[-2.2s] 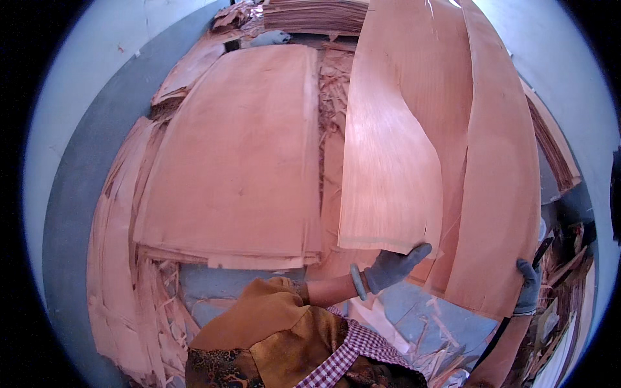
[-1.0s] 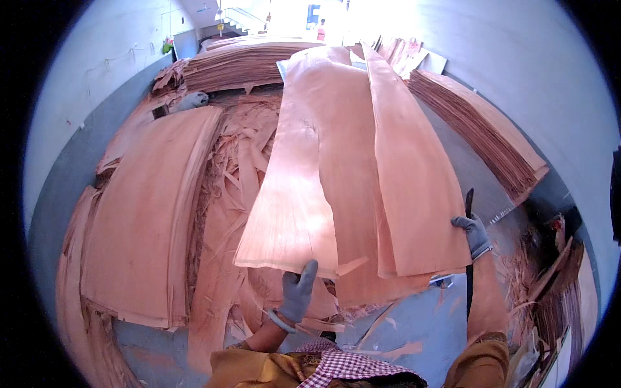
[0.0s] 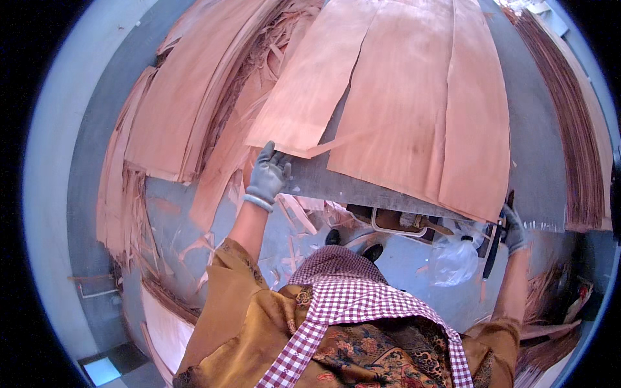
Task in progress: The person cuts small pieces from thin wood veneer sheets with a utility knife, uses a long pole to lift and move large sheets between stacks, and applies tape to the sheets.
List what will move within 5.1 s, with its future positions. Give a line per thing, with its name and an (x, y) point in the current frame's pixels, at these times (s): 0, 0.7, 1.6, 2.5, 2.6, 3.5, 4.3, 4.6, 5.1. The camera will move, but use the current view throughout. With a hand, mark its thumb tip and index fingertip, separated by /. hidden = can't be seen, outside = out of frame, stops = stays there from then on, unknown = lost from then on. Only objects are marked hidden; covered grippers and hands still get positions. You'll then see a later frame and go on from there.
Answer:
large thin wood veneer sheet: (393, 97) (385, 66) (411, 65) (416, 67) (425, 67) (440, 75) (456, 102) (445, 73) (440, 72)
long blue pole with black handle: (492, 254) (480, 252) (525, 238) (545, 235) (567, 241) (565, 136) (572, 172) (552, 120) (549, 115)
black utility knife: (509, 204) (488, 225) (504, 232) (524, 244) (546, 248) (544, 226) (549, 228) (544, 190) (536, 213)
left hand: (269, 147)/(277, 143) (277, 173)/(274, 170) (294, 166)/(293, 163) (294, 167)/(292, 165) (300, 164)/(297, 162) (297, 173)/(295, 174) (285, 169)/(282, 166) (290, 167)/(285, 165) (293, 175)/(289, 173)
right hand: (506, 207)/(502, 200) (476, 225)/(478, 225) (492, 236)/(493, 238) (508, 248)/(502, 252) (530, 255)/(524, 258) (534, 229)/(530, 232) (543, 234)/(541, 240) (538, 196)/(542, 196) (533, 218)/(538, 219)

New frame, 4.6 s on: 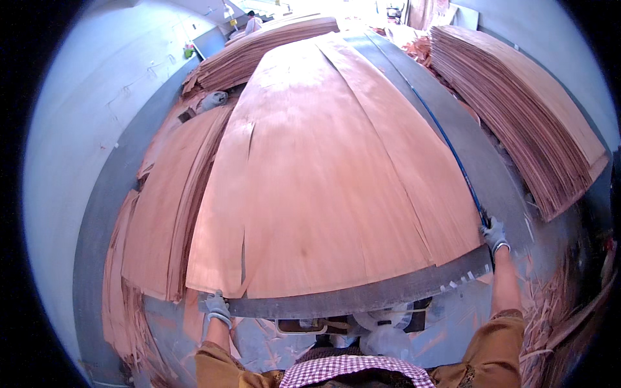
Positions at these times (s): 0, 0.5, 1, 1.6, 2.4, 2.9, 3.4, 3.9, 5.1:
large thin wood veneer sheet: (320, 170) (317, 171) (305, 168) (311, 175) (297, 185) (318, 196) (316, 169) (344, 185) (347, 158)
long blue pole with black handle: (448, 144) (441, 142) (426, 121) (443, 126) (405, 166) (337, 184) (337, 184) (369, 184) (377, 155)
black utility knife: (486, 218) (487, 247) (488, 248) (481, 262) (464, 287) (405, 271) (438, 245) (429, 255) (526, 201)
left hand: (218, 291)/(215, 289) (219, 297)/(217, 295) (214, 301)/(213, 300) (209, 284)/(205, 281) (218, 293)/(212, 287) (258, 299)/(245, 282) (292, 301)/(281, 285) (382, 275)/(367, 258) (396, 247)/(381, 228)
right hand: (480, 229)/(487, 225) (484, 255)/(492, 252) (483, 261)/(493, 255) (484, 244)/(491, 237) (454, 289)/(456, 293) (398, 278)/(406, 270) (435, 258)/(434, 255) (426, 265)/(433, 260) (523, 215)/(521, 211)

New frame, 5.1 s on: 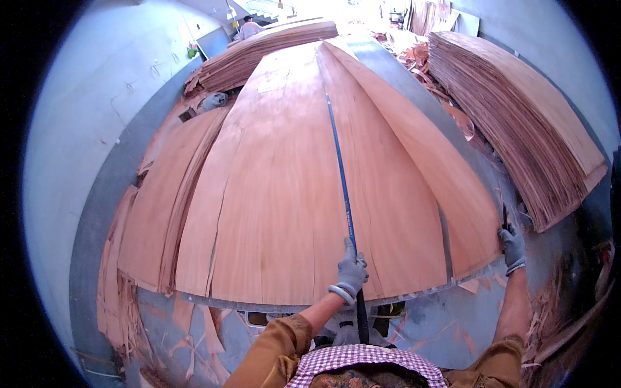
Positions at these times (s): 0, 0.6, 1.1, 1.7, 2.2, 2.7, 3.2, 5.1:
large thin wood veneer sheet: (320, 170) (337, 168) (363, 184) (311, 243) stops
long blue pole with black handle: (342, 170) (369, 155) (348, 173) (288, 200) (283, 220) (277, 211) stops
black utility knife: (506, 218) (508, 232) (507, 241) (432, 296) (390, 331) (380, 352) (364, 346) hidden
left hand: (361, 257)/(348, 238) (383, 220)/(373, 201) (353, 229)/(346, 213) (288, 263)/(281, 246) (285, 250)/(288, 236) (289, 357)/(301, 352) (334, 326)/(337, 320) (344, 348)/(347, 347)
right hand: (501, 233)/(500, 229) (505, 245)/(505, 239) (502, 249)/(505, 244) (424, 304)/(420, 306) (381, 335)/(383, 338) (367, 354)/(375, 347) (351, 348)/(359, 338) unknown

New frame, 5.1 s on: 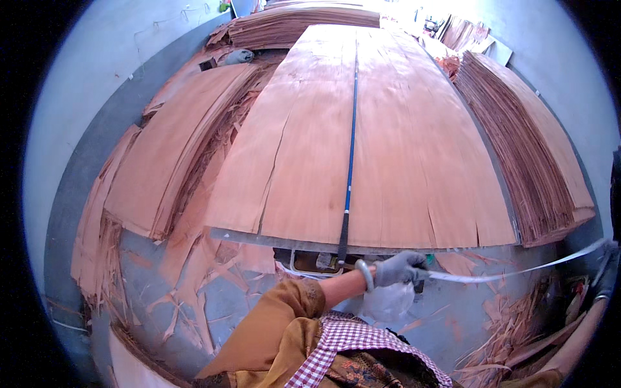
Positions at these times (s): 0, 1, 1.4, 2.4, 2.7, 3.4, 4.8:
black utility knife: hidden (351, 273) (340, 275) (324, 286) (326, 277) (284, 209) (286, 221)
strip of white tape: (519, 272) (325, 269) (320, 272) (312, 269) (302, 282) (298, 240) (287, 236)
left hand: (431, 278)/(429, 279) (307, 255)/(307, 249) (311, 255)/(311, 249) (284, 308)/(286, 303) (289, 280)/(289, 278) (258, 230)/(256, 217) (275, 240)/(272, 219)

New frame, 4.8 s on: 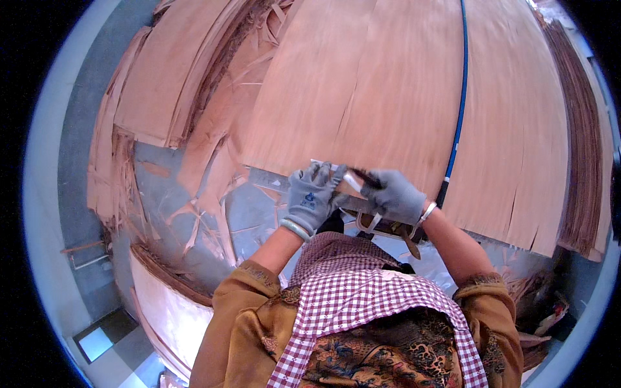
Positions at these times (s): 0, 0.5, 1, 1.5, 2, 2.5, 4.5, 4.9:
black utility knife: (367, 178) (374, 91) (387, 54) (391, 83) (387, 235) (509, 274) (485, 182) (519, 159)
strip of white tape: (364, 199) (383, 166) (387, 129) (387, 153) (366, 227) (475, 286) (479, 234) (493, 211)
left hand: (345, 198)/(343, 168) (358, 118)/(357, 95) (363, 103)/(362, 87) (371, 87)/(374, 69) (343, 141)/(356, 132) (364, 229)/(383, 227) (459, 217)/(469, 195) (500, 188)/(508, 173)
right hand: (367, 181)/(367, 178) (368, 104)/(375, 106) (377, 67)/(375, 70) (378, 94)/(380, 96) (380, 252)/(378, 237) (500, 280)/(501, 274) (489, 191)/(489, 189) (514, 167)/(514, 167)

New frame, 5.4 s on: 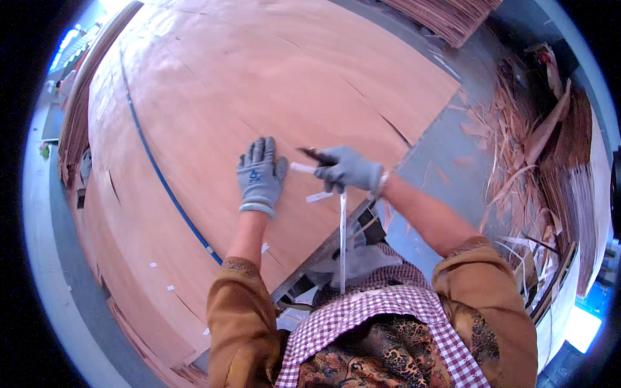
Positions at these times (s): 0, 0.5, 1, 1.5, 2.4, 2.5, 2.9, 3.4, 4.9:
black utility knife: (317, 156) (429, 106) (404, 102) (388, 121) (412, 137) (388, 98) (356, 84) (310, 33) (353, 279)
strip of white tape: (343, 228) (415, 113) (426, 139) (396, 136) (404, 147) (415, 132) (408, 132) (361, 78) (305, 301)
left hand: (279, 160)/(267, 141) (396, 160)/(395, 141) (400, 156)/(395, 135) (400, 162)/(394, 141) (405, 163)/(392, 136) (406, 162)/(393, 135) (367, 110)/(355, 91) (341, 90)/(332, 74) (281, 306)/(284, 305)
right hand: (319, 170)/(323, 171) (430, 119)/(426, 119) (408, 115)/(402, 117) (398, 134)/(389, 132) (414, 145)/(410, 145) (393, 114)/(388, 115) (364, 97)/(366, 95) (314, 46)/(312, 49) (354, 292)/(353, 289)

